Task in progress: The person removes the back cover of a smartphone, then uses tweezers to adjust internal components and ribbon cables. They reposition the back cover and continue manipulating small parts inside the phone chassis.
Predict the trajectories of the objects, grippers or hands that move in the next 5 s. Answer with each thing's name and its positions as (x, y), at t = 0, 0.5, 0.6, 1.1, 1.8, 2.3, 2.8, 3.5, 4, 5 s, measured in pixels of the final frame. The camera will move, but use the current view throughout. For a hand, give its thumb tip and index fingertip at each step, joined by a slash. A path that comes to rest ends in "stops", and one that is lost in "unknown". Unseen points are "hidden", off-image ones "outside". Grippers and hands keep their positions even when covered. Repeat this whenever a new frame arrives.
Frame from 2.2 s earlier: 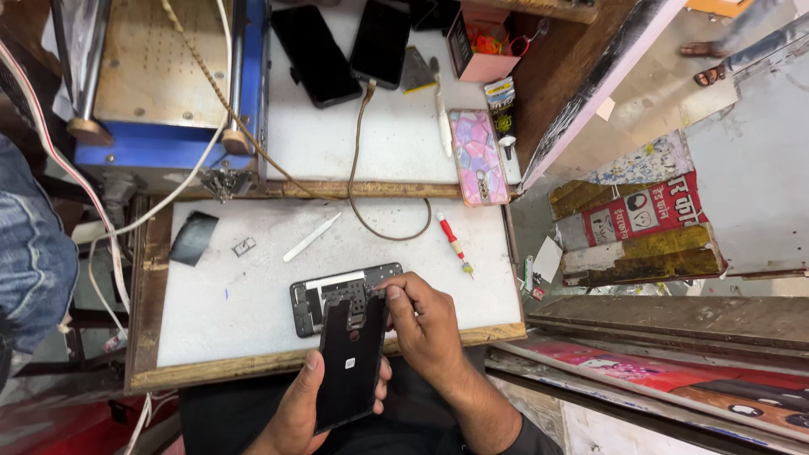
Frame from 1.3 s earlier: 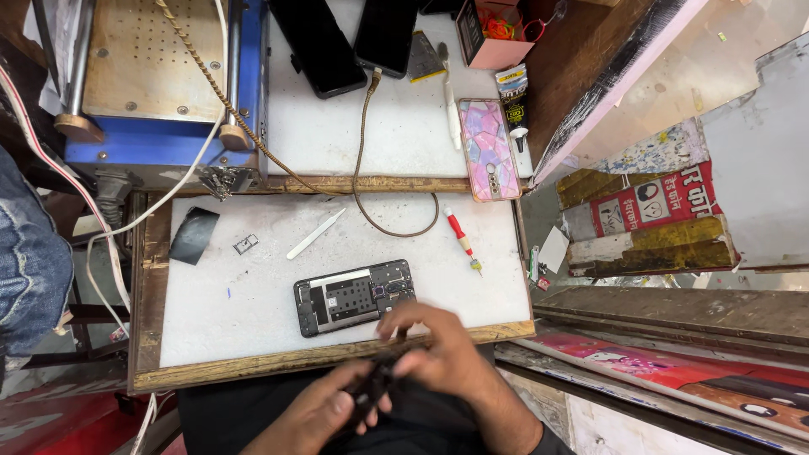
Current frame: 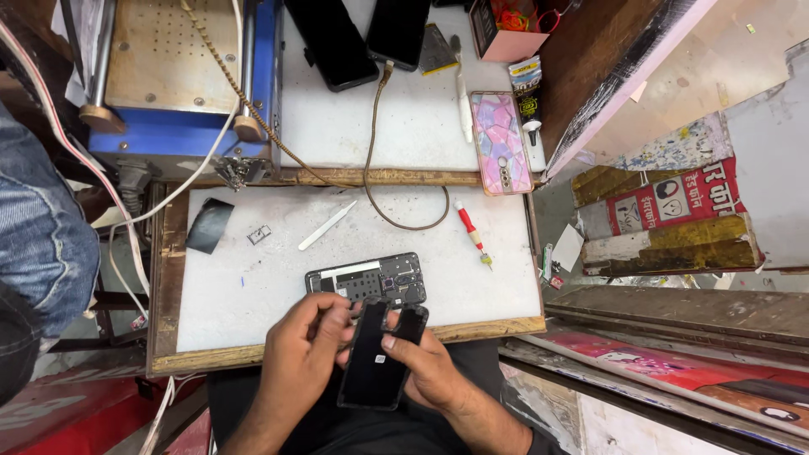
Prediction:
black phone back cover: (382, 356) (377, 365) (384, 357) (386, 354) (396, 358) (377, 361) (375, 353) (376, 362) (391, 371) (387, 364)
left hand: (340, 316)/(345, 314) (352, 312)/(343, 329) (339, 312)/(343, 331) (364, 320)/(360, 315) (356, 345)/(345, 304) (364, 313)/(370, 326) (375, 330)/(373, 333) (365, 316)/(367, 306) (381, 352)/(372, 320) (375, 351)/(374, 339)
right hand: (384, 343)/(360, 314) (376, 353)/(354, 319) (382, 346)/(361, 302) (390, 348)/(370, 301) (400, 358)/(384, 279) (374, 368)/(360, 305) (379, 358)/(382, 289) (375, 368)/(380, 292) (394, 374)/(384, 285) (390, 371)/(381, 287)

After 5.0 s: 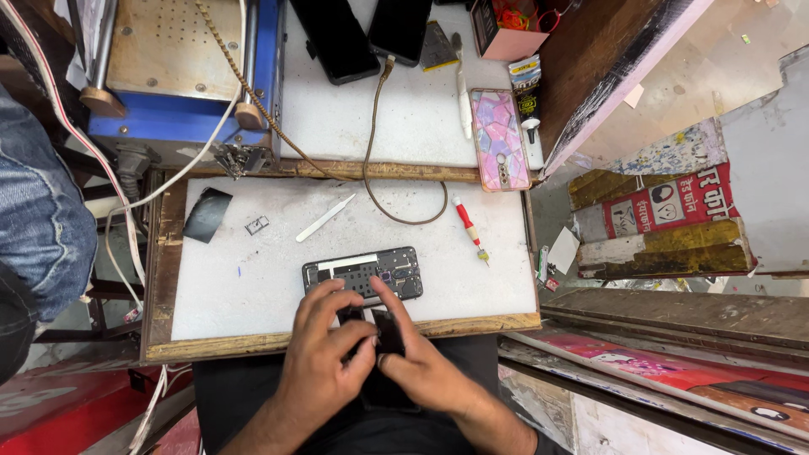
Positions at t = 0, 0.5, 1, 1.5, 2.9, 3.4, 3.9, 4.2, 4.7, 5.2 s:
black phone back cover: (383, 356) (378, 356) (387, 360) (373, 352) (367, 345) (368, 341) (361, 353) (280, 321) (183, 269) (195, 274)
left hand: (371, 344)/(370, 331) (371, 335)/(367, 319) (318, 334)/(325, 335) (375, 369)/(375, 349) (362, 363)/(351, 356) (362, 362)/(351, 355) (358, 365)/(359, 344) (285, 330)/(275, 328) (186, 275)/(147, 239) (311, 294)/(305, 271)
right hand: (386, 364)/(378, 280) (382, 358)/(370, 282) (388, 348)/(371, 301) (378, 332)/(377, 327) (385, 338)/(384, 328) (380, 337)/(383, 324) (383, 332)/(372, 318) (371, 373)/(346, 354) (407, 368)/(404, 342) (379, 323)/(382, 304)

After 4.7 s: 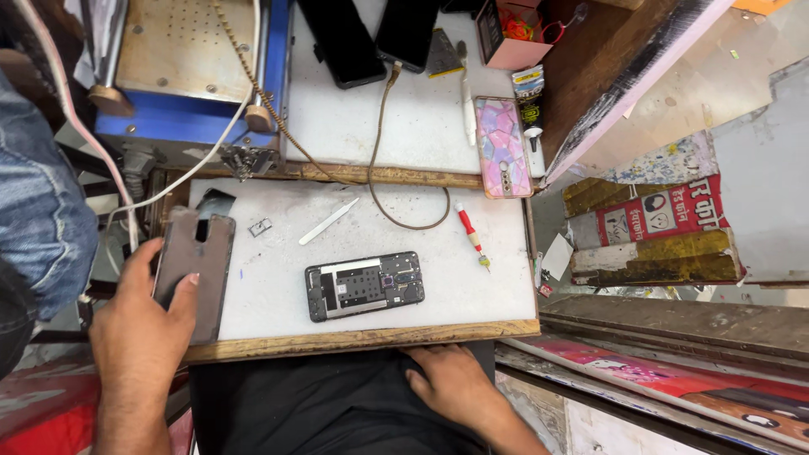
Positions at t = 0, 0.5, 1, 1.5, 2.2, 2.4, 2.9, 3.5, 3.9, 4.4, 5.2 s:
left hand: (193, 281)/(155, 244) (317, 301)/(311, 278) (361, 260)/(356, 258) (400, 267)/(398, 248) (319, 245)/(312, 247) (271, 269)/(267, 252) (312, 333)/(300, 304) (331, 282)/(331, 267) (332, 301)/(334, 271) (355, 303)/(365, 268) (337, 304)/(358, 266)
right hand: (409, 376)/(406, 350) (381, 330)/(384, 312) (435, 264)/(400, 250) (424, 261)/(398, 245) (415, 396)/(396, 374) (412, 353)/(398, 334) (371, 346)/(359, 321) (371, 342)/(361, 323) stops

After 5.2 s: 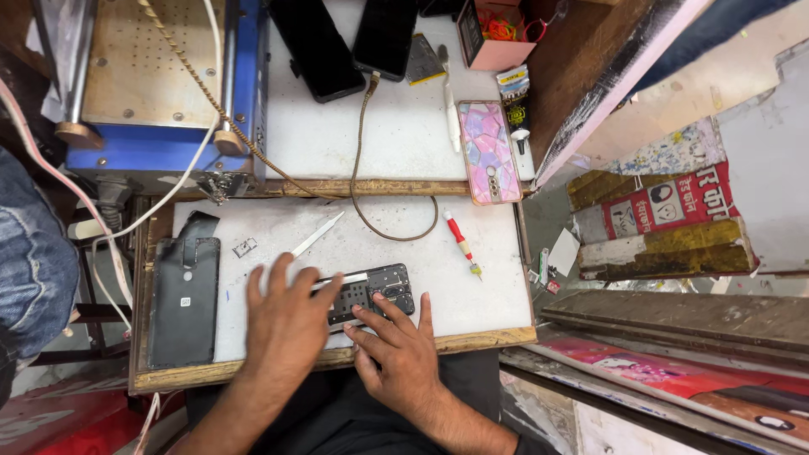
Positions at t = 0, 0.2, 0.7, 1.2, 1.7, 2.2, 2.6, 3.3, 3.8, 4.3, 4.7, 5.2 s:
left hand: (322, 316)/(340, 276) (334, 299)/(351, 272) (326, 302)/(352, 277) (334, 299)/(359, 274) (335, 297)/(359, 269) (313, 305)/(334, 275) (325, 307)/(341, 268) (359, 314)/(351, 276) (293, 329)/(275, 298) (292, 297)/(287, 283) (301, 287)/(292, 285) (305, 283)/(294, 281)

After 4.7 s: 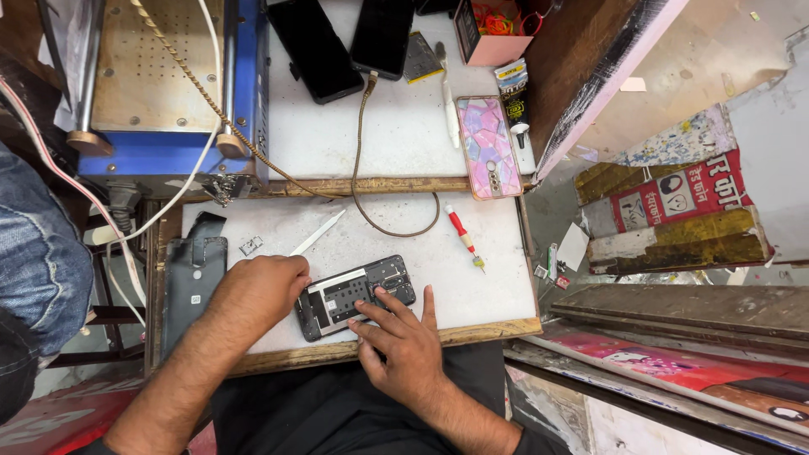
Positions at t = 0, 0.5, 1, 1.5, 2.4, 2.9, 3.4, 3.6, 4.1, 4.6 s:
left hand: (308, 282)/(299, 280) (312, 279)/(301, 277) (318, 282)/(302, 279) (338, 276)/(329, 268) (303, 282)/(295, 280) (342, 270)/(333, 267) (352, 263)/(344, 261) (313, 276)/(301, 275) (320, 278)/(295, 277) (358, 269)/(326, 272)

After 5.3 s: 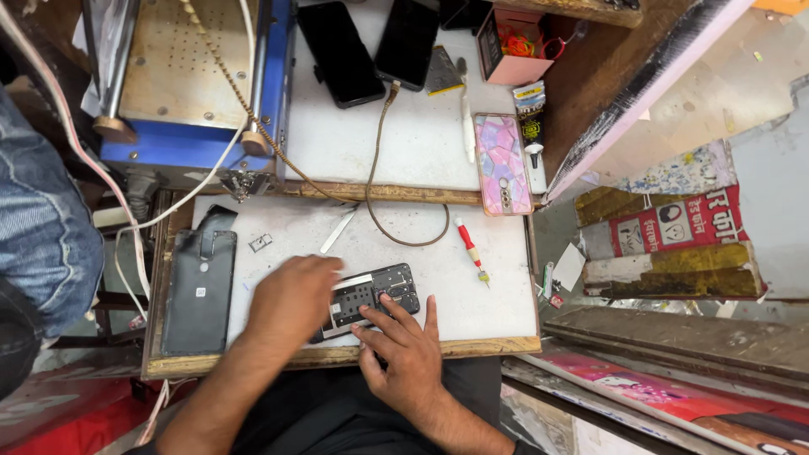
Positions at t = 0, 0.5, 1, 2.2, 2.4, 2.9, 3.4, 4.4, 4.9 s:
opened smartphone chassis: (360, 302) (360, 302) (360, 302) (376, 303) (364, 297) (350, 274) stops
left hand: (336, 274)/(336, 264) (347, 272)/(340, 274) (264, 293)/(266, 276) (370, 330)/(371, 279) (365, 314)/(357, 283) (355, 283)/(341, 260) stops
right hand: (368, 346)/(355, 330) (371, 346)/(359, 332) (377, 349)/(363, 336) (396, 376)/(381, 371) (405, 365)/(391, 358) (386, 326)/(382, 278) (385, 316)/(378, 279) (386, 333)/(396, 261) (389, 328)/(395, 267)

